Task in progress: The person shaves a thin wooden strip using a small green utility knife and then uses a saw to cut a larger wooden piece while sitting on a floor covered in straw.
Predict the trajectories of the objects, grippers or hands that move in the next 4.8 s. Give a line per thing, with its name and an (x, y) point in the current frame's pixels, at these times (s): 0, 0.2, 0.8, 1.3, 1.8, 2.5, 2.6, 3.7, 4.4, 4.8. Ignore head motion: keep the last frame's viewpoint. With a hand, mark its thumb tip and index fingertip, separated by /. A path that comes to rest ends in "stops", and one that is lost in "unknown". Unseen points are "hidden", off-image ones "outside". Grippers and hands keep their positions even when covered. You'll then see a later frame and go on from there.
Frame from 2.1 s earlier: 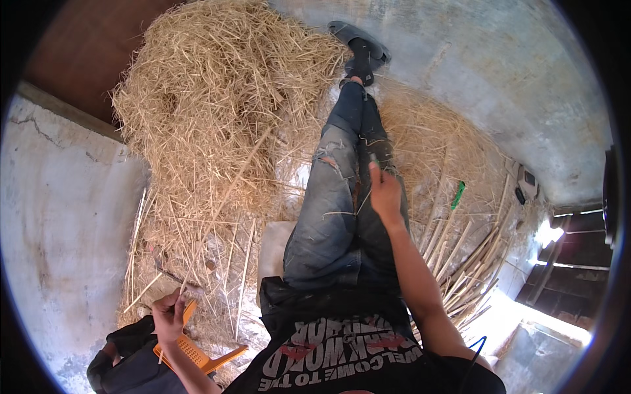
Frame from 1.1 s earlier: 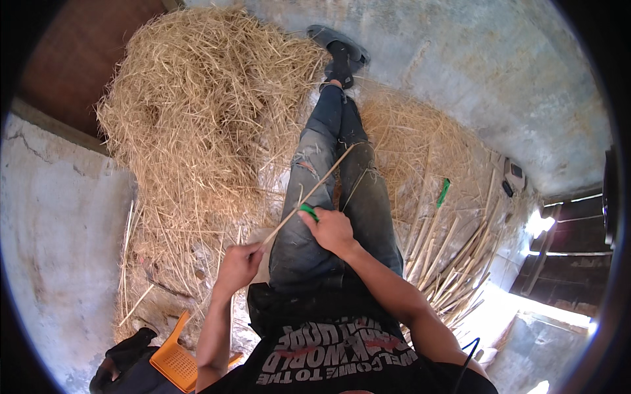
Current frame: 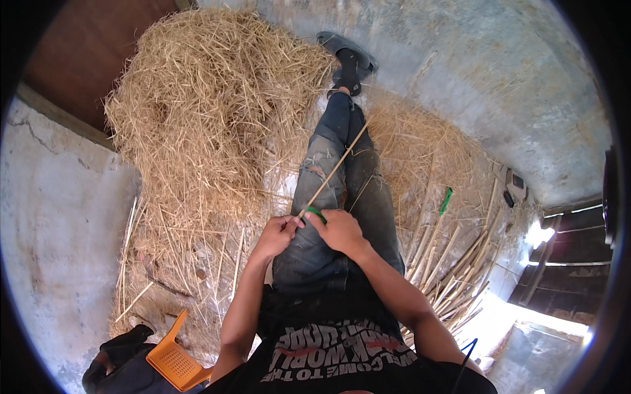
thin wooden strip: (323, 184) (323, 187) (273, 247) (312, 183) (323, 189) (244, 224) (256, 224) (289, 235) (321, 187) (322, 190)
green utility knife: (317, 212) (313, 215) (348, 184) (354, 183) (311, 221) (417, 144) (415, 148) (336, 200) (326, 210) (311, 221)
left hand: (298, 220)/(302, 229) (295, 224)/(299, 233) (199, 307)/(205, 315) (281, 230)/(289, 225) (294, 225)/(301, 221) (214, 297)/(220, 283) (232, 285)/(236, 270) (246, 279)/(252, 269) (292, 229)/(299, 223) (294, 233)/(298, 227)
right hand: (308, 217)/(324, 223) (307, 220)/(322, 227) (347, 190)/(353, 200) (352, 189)/(360, 201) (305, 225)/(320, 230) (408, 145)/(409, 162) (406, 144)/(408, 162) (329, 202)/(340, 214) (318, 213)/(333, 220) (305, 226)/(322, 233)

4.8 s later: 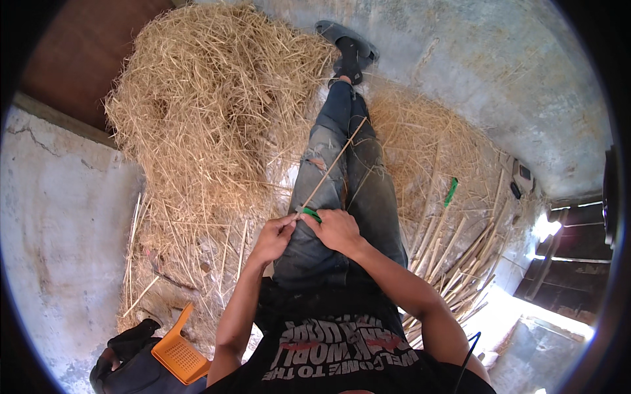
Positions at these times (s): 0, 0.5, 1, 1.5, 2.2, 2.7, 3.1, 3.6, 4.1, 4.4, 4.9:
thin wooden strip: (322, 180) (277, 238) (323, 182) (318, 187) (271, 205) (322, 179) (294, 229) (308, 189) (324, 183) (315, 200) (299, 241)
green utility knife: (312, 213) (360, 163) (335, 190) (310, 215) (355, 161) (311, 216) (349, 181) (344, 180) (315, 220) (329, 203) (428, 161)
left hand: (294, 225)/(298, 219) (214, 302)/(222, 296) (293, 226)/(300, 227) (287, 232)/(293, 229) (249, 251)/(258, 252) (292, 221)/(299, 228) (246, 279)/(251, 291) (283, 245)/(289, 244) (298, 228)/(307, 228) (286, 245)/(291, 243) (232, 293)/(242, 291)
right hand: (305, 217)/(323, 224) (359, 167)/(365, 183) (328, 193)/(343, 202) (304, 216)/(322, 223) (350, 168)/(361, 178) (303, 222)/(322, 227) (344, 181)/(354, 195) (336, 182)/(349, 194) (307, 225)/(326, 230) (322, 205)/(337, 214) (417, 159)/(424, 167)

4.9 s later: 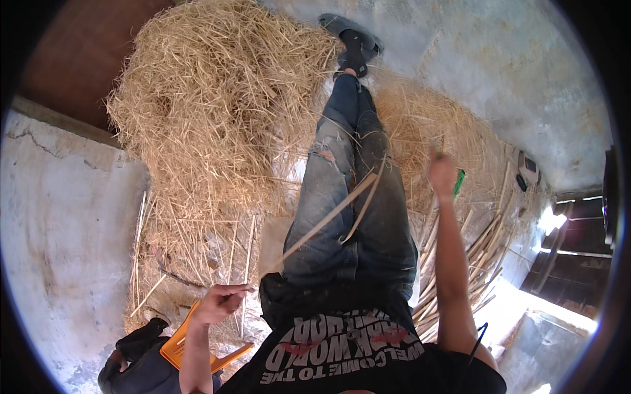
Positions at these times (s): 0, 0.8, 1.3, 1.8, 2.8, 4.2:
thin wooden strip: (308, 236) (329, 173) (299, 225) (331, 179) (288, 219) (287, 176)
green utility knife: (435, 153) (319, 209) (377, 155) (338, 199) (422, 129) (372, 136)
left hand: (241, 291)/(251, 289) (304, 214)/(311, 222) (245, 280)/(253, 288) (300, 224)/(307, 232) (239, 287)/(249, 296) (257, 259)/(264, 253)
right hand: (424, 151)/(431, 159) (312, 214)/(329, 219) (375, 157)/(381, 168) (330, 201)/(347, 208) (417, 121)/(418, 142) (355, 131)/(350, 144)

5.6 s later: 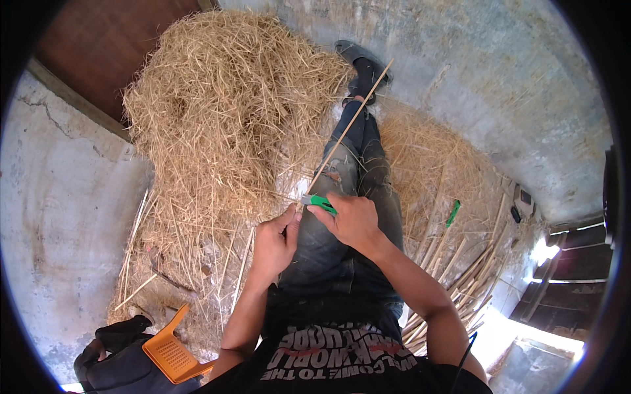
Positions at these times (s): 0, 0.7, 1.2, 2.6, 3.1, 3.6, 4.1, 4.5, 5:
thin wooden strip: (341, 138) (314, 161) (334, 154) (358, 177) (352, 198) (315, 209) (314, 184) (313, 194) (317, 215)
green utility knife: (321, 203) (411, 160) (322, 207) (403, 156) (440, 130) (351, 191) (328, 200) (368, 169) (409, 149)
left hand: (298, 218)/(293, 209) (269, 245)/(266, 236) (293, 233)/(291, 224) (281, 262)/(287, 270) (273, 272)/(279, 281) (296, 239)/(307, 247) (294, 223)/(304, 235) (294, 237)/(303, 242) (293, 251)/(296, 244)
right hand: (312, 211)/(335, 210) (403, 154)/(404, 163) (315, 212)/(334, 211) (376, 147)/(372, 165) (423, 114)/(408, 128) (322, 200)/(332, 200) (319, 205)/(342, 203) (357, 174)/(368, 181) (395, 146)/(399, 157)

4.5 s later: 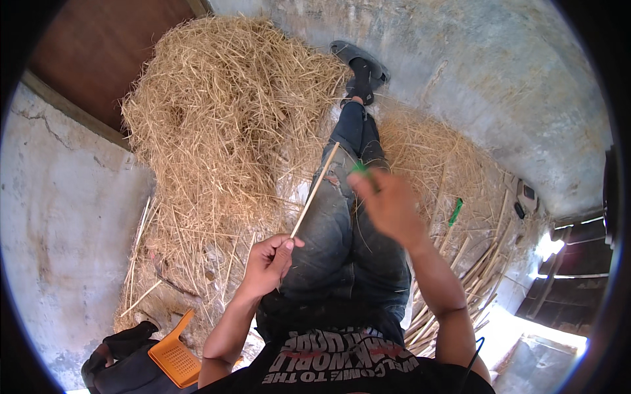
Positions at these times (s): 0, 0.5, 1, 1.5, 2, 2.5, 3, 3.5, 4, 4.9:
thin wooden strip: (310, 200) (315, 220) (314, 214) (318, 223) (332, 205) (341, 171) (380, 168) (359, 156) (351, 152) (366, 129)
green utility knife: (364, 172) (406, 150) (341, 203) (396, 163) (361, 190) (428, 136) (338, 194) (363, 162) (357, 163) (360, 173)
left hand: (291, 243)/(301, 247) (291, 257)/(294, 249) (298, 251)/(298, 242) (300, 261)/(300, 253) (313, 247)/(317, 241) (262, 259)/(265, 255) (277, 253)/(280, 251) (286, 237)/(289, 240) (291, 233)/(291, 238) (294, 226)/(291, 218)
right hand: (352, 178)/(364, 185) (391, 148)/(397, 158) (329, 210)/(347, 213) (386, 160)/(390, 178) (336, 197)/(337, 204) (423, 136)/(411, 140) (340, 199)/(345, 202) (366, 163)/(369, 180) (350, 174)/(355, 188) (337, 178)/(341, 177)

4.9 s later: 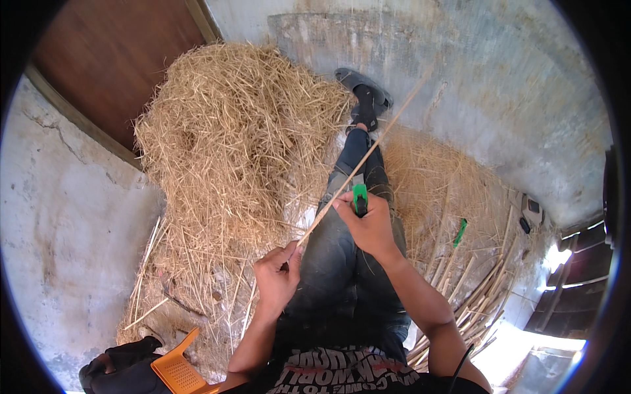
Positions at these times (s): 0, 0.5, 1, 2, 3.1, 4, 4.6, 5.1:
thin wooden strip: (365, 158) (321, 150) (341, 141) (340, 167) (337, 172) (337, 165) (329, 163) (319, 147)
green utility knife: (360, 199) (327, 242) (330, 235) (406, 164) (401, 173) (324, 238) (339, 193) (321, 210)
left hand: (298, 250)/(295, 242) (290, 235)/(289, 231) (302, 240)/(304, 229) (299, 264)/(304, 258) (290, 272)/(295, 264) (300, 256)/(302, 247) (298, 253)/(302, 247) (283, 253)/(293, 246)
right hand: (338, 205)/(342, 203) (319, 239)/(323, 235) (323, 241)/(337, 239) (397, 168)/(394, 181) (389, 172)/(382, 182) (316, 244)/(334, 244) (326, 199)/(348, 199) (312, 201)/(319, 223)

